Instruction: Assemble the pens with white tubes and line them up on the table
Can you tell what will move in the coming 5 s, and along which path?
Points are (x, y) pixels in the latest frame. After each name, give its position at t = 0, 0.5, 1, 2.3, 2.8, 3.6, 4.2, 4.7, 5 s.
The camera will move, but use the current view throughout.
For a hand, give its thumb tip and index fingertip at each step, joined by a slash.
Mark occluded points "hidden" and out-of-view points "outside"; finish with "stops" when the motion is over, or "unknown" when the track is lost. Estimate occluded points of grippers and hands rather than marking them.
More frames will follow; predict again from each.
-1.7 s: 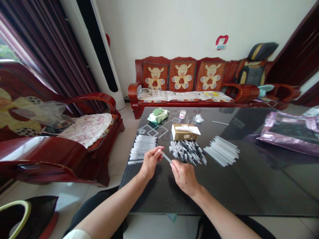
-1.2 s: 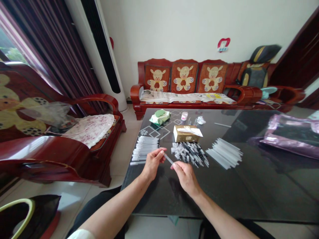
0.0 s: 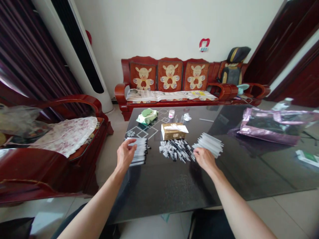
white tube pen: (196, 150) (190, 151) (156, 159) (141, 149) (144, 150) (144, 150) (146, 151) (157, 160) (159, 162)
thin pen refill: hidden hidden (182, 152) (166, 159) (165, 162) (165, 161) (165, 162) (163, 166) hidden
left hand: (136, 146)/(135, 141) (161, 163)/(162, 160) (161, 159)/(161, 163) (144, 148)/(145, 148) (147, 150)/(148, 150) (147, 150)/(148, 150) (149, 151)/(150, 151) (160, 159)/(160, 160) (162, 161)/(162, 162)
right hand: (195, 153)/(193, 155) (193, 157)/(193, 159) (185, 154)/(186, 156) (177, 164)/(179, 168) (175, 166)/(177, 170) (176, 166)/(177, 170) (174, 166)/(176, 170) (168, 169)/(171, 175) (165, 171)/(169, 175)

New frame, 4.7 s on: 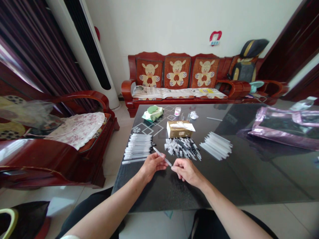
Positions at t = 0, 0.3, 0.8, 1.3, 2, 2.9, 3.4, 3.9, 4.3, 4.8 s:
right hand: (173, 167)/(176, 172) (170, 169)/(174, 173) (200, 152)/(200, 155) unknown

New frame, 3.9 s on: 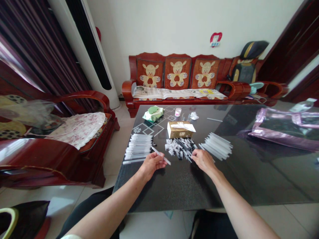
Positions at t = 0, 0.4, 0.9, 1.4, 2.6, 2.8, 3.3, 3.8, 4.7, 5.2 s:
right hand: (193, 156)/(193, 157) (190, 147)/(189, 148) (186, 147)/(187, 149) (178, 159)/(179, 162) (194, 151)/(193, 151) (185, 157)/(184, 156) (173, 161)/(173, 159) (171, 160)/(172, 159) (172, 158)/(171, 158) (173, 156)/(171, 159)

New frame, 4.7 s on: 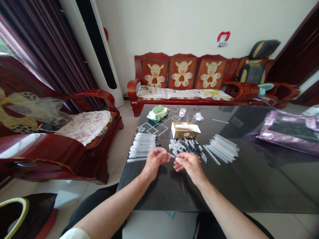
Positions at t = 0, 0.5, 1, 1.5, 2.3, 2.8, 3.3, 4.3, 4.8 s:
white tube pen: (165, 153) (165, 153) (165, 154) (166, 154) (166, 153) (166, 153) (166, 153) (192, 143) (185, 144)
left hand: (167, 152)/(166, 151) (166, 152)/(166, 151) (167, 152)/(166, 152) (167, 153)/(167, 152) (167, 152)/(167, 152) (167, 153)/(167, 152) (167, 152)/(167, 152) (171, 160)/(176, 152) (172, 160)/(176, 157)
right hand: (177, 158)/(176, 158) (177, 156)/(175, 159) (177, 156)/(175, 160) (177, 157)/(175, 159) (177, 157)/(175, 162) (177, 157)/(175, 162) (176, 158)/(174, 163) (192, 148)/(189, 150) (189, 150)/(186, 152)

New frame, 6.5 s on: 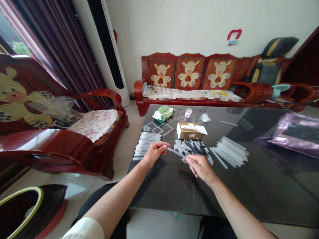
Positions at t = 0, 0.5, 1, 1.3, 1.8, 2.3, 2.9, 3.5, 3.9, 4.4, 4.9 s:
white tube pen: (176, 153) (175, 156) (173, 157) (174, 157) (150, 137) hidden hidden hidden hidden hidden hidden
white tube pen: (219, 158) (219, 158) (219, 158) (219, 158) (219, 158) (219, 158) (219, 157) (172, 158) (172, 158) (164, 150) (159, 146)
thin pen refill: hidden hidden hidden hidden hidden hidden hidden hidden (198, 155) (188, 152) (182, 158)
left hand: (168, 146)/(170, 145) (168, 146)/(170, 146) (168, 148)/(171, 147) (169, 149)/(172, 148) (146, 136)/(144, 135) (142, 139)/(141, 138) (170, 159)/(173, 156) (176, 157)/(176, 161) (176, 157)/(175, 160) (166, 148)/(167, 149) (160, 144)/(162, 145)
right hand: (188, 158)/(183, 161) (180, 161)/(178, 164) (179, 162)/(177, 169) (180, 161)/(176, 167) (190, 156)/(186, 158) (214, 148)/(210, 149) (223, 163)/(223, 163) (192, 160)/(192, 163) (202, 159)/(203, 160) (198, 158)/(197, 162) (193, 164)/(193, 168)

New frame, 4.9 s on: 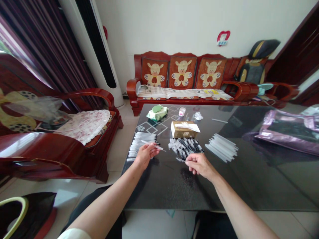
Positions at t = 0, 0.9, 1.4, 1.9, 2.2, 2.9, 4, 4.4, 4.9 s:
white tube pen: (153, 145) (154, 146) (154, 146) (154, 147) (154, 147) (161, 153) (159, 151) (162, 152) (163, 153)
left hand: (155, 143)/(156, 144) (157, 145)/(159, 146) (158, 146)/(158, 147) (159, 148)/(157, 147) (158, 148)/(158, 147) (166, 154)/(164, 153) (163, 151)/(162, 151) (165, 152)/(164, 151) (166, 153)/(166, 152)
right hand: (187, 162)/(187, 165) (185, 162)/(185, 165) (186, 161)/(186, 165) (184, 161)/(185, 165) (184, 161)/(185, 165) (178, 164)/(177, 165) (206, 150)/(205, 152) (178, 158)/(177, 156) (175, 158)/(174, 157)

